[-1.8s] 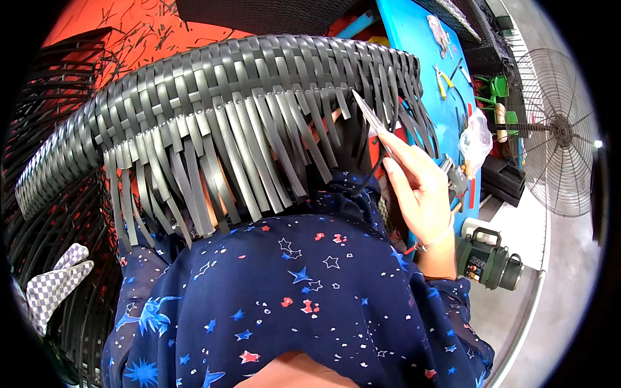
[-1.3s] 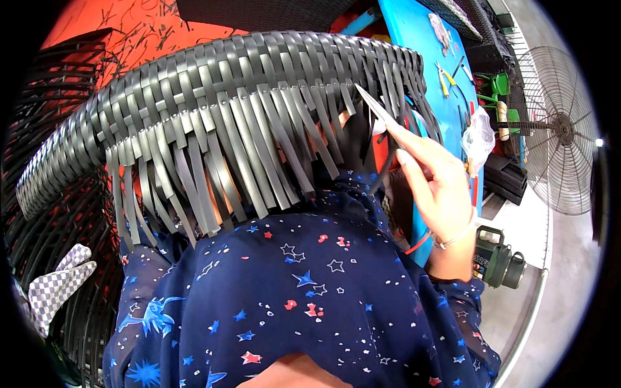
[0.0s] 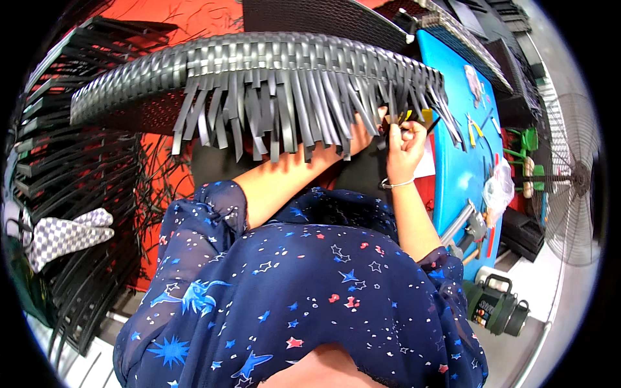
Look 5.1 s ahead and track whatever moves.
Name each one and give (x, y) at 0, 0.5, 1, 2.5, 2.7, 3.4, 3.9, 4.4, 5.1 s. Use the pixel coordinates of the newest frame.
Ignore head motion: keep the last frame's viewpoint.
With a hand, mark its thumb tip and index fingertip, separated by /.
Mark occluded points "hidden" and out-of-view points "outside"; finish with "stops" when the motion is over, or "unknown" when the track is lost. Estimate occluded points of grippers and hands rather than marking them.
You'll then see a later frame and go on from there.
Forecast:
black woven rattan panel: (267, 73) (250, 86) (245, 102) (249, 110) (246, 115) (244, 117) (243, 118) (239, 118) (260, 110)
metal scissors: (393, 114) (385, 126) hidden hidden hidden hidden hidden hidden (401, 167)
left hand: (367, 118)/(355, 104) (313, 177)/(312, 156) (287, 204)/(275, 186) (286, 201)/(279, 181) (283, 198)/(276, 178) (280, 195)/(276, 178) (280, 196)/(277, 180) (275, 208)/(273, 199) (178, 84)/(172, 64)
right hand: (393, 126)/(402, 124) (385, 134)/(376, 138) (385, 158)/(387, 146) (382, 160)/(379, 166) (385, 154)/(373, 167) (378, 156)/(369, 161) (377, 155)/(367, 165) (378, 162)/(369, 178) (393, 182)/(408, 158)

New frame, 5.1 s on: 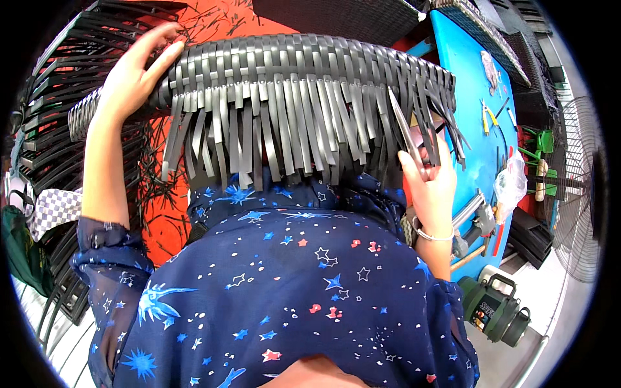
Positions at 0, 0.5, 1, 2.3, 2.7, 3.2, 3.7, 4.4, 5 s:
black woven rattan panel: (260, 73) (269, 49) (270, 52) (223, 74) (219, 83) (215, 87) (267, 62) (283, 57) (277, 67)
metal scissors: (409, 141) (390, 91) (436, 129) (386, 89) (396, 94) (404, 115) (411, 126) (382, 83) (352, 98)
left hand: (175, 47)/(172, 29) (188, 33)/(182, 33) (194, 79)/(186, 17) (124, 20)/(134, 15) (118, 29)/(126, 23) (110, 39)/(138, 19) outside (269, 163)/(265, 116) (132, 185)/(231, 136)
right hand: (400, 157)/(419, 133) (380, 89)/(377, 103) (434, 147)/(440, 130) (354, 146)/(371, 82) (396, 126)/(378, 110) (383, 147)/(373, 137) (393, 171)/(381, 157) (407, 104)/(395, 71) (368, 123)/(370, 106)

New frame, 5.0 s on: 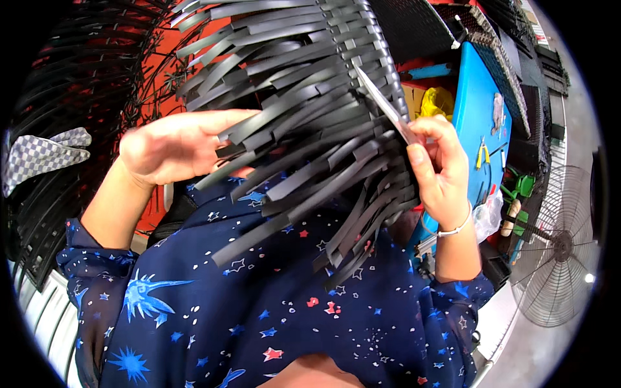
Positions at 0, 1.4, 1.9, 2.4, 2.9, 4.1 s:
black woven rattan panel: (349, 68) (333, 52) (343, 61) (346, 53) (343, 57) (348, 61)
metal scissors: (396, 118) (416, 102) (419, 89) (400, 78) (422, 77) (423, 72)
left hand: (142, 161)/(263, 119) (310, 81)/(300, 108) (322, 94)/(314, 120) (327, 104)/(323, 118) (312, 89)/(313, 121) (323, 99)/(315, 127)
right hand: (404, 148)/(409, 132) (433, 116)/(442, 95) (435, 84)/(459, 76) (401, 65)/(407, 90) (433, 54)/(476, 75) (429, 39)/(480, 55)

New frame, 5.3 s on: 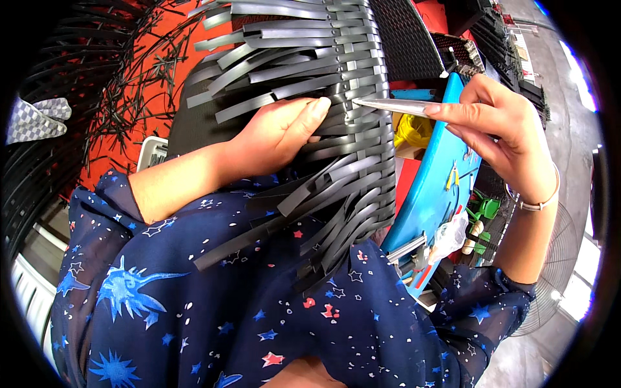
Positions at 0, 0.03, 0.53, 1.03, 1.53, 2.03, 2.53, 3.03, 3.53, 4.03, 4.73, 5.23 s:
black woven rattan panel: (354, 78) (354, 77) (352, 79) (354, 78) (350, 81) (344, 82) (343, 78) (341, 67) (340, 68) (345, 61) (345, 70) (345, 71)
metal scissors: (419, 109) (419, 108) (416, 110) (422, 110) (412, 108) (399, 112) (400, 106) (395, 102) (386, 73) (406, 98) (411, 88) (412, 87)
left hand: (326, 108)/(318, 133) (326, 108)/(317, 133) (325, 113)/(320, 134) (327, 114)/(329, 134) (324, 117)/(317, 134) (322, 119)/(315, 136) (321, 112)/(309, 133) (319, 102)/(305, 127) (315, 99)/(301, 124) (319, 98)/(308, 128) (322, 103)/(306, 130) (318, 100)/(304, 133)
right hand: (457, 130)/(433, 106) (457, 130)/(434, 106) (455, 126)/(430, 105) (462, 123)/(440, 108) (446, 122)/(430, 106) (427, 125)/(417, 110) (423, 120)/(418, 108) (414, 116)/(408, 102) (379, 84)/(381, 103) (416, 83)/(449, 103) (425, 67)/(472, 87) (429, 67)/(478, 86)

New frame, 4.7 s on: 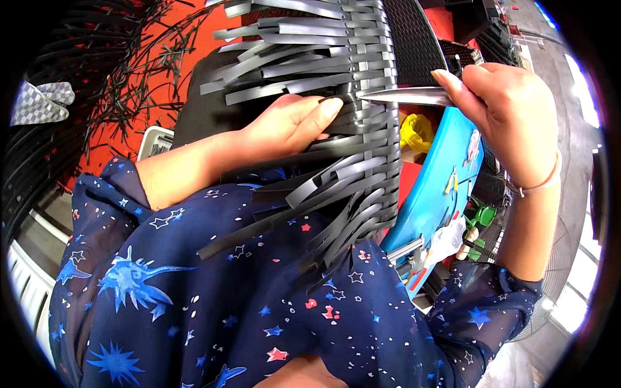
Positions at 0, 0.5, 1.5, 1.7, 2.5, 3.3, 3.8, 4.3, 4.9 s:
black woven rattan panel: (364, 73) (364, 74) (364, 78) (364, 78) (363, 65) (366, 65) (366, 62) (360, 59) (376, 64)
metal scissors: (429, 96) (431, 96) (424, 98) (425, 93) (416, 87) (421, 91) (411, 98) (425, 107) (418, 109)
left hand: (340, 104)/(319, 130) (336, 100)/(317, 132) (342, 101)/(319, 135) (342, 101)/(319, 132) (337, 92)/(320, 131) (338, 98)/(324, 128) (341, 90)/(347, 120) (331, 101)/(324, 119) (356, 85)/(357, 113)
right hand: (445, 78)/(487, 100) (449, 78)/(493, 100) (438, 81)/(477, 103) (434, 75)/(479, 94) (420, 70)/(446, 86) (427, 75)/(466, 96) (415, 78)/(422, 100) (436, 93)/(447, 114) (424, 93)/(449, 115)

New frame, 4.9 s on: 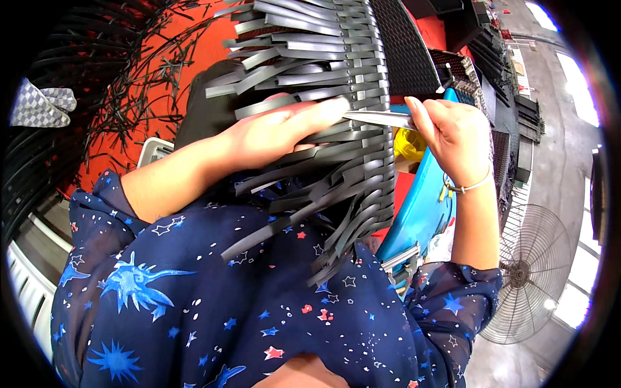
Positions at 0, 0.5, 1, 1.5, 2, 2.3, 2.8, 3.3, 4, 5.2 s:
black woven rattan panel: (359, 80) (356, 78) (355, 84) (345, 83) (350, 79) (344, 80) (338, 66) (340, 57) (337, 54) (311, 41)
metal scissors: (400, 120) (413, 104) (408, 102) (394, 106) (400, 104) (395, 106) (386, 103) (388, 103) (420, 121) (369, 84)
left hand: (339, 100)/(343, 126) (335, 103)/(333, 128) (330, 109)/(333, 127) (320, 112)/(327, 133) (324, 101)/(332, 99) (321, 108)/(328, 109) (316, 94)/(323, 98) (321, 94)/(330, 95) (316, 94)/(327, 101) (288, 77)/(288, 31)
right hand: (406, 105)/(431, 124) (423, 88)/(451, 110) (416, 84)/(449, 102) (404, 90)/(424, 108) (409, 88)/(431, 108) (406, 87)/(430, 109) (396, 84)/(401, 105) (398, 79)/(405, 106) (406, 135)/(400, 116) (339, 101)/(339, 86)

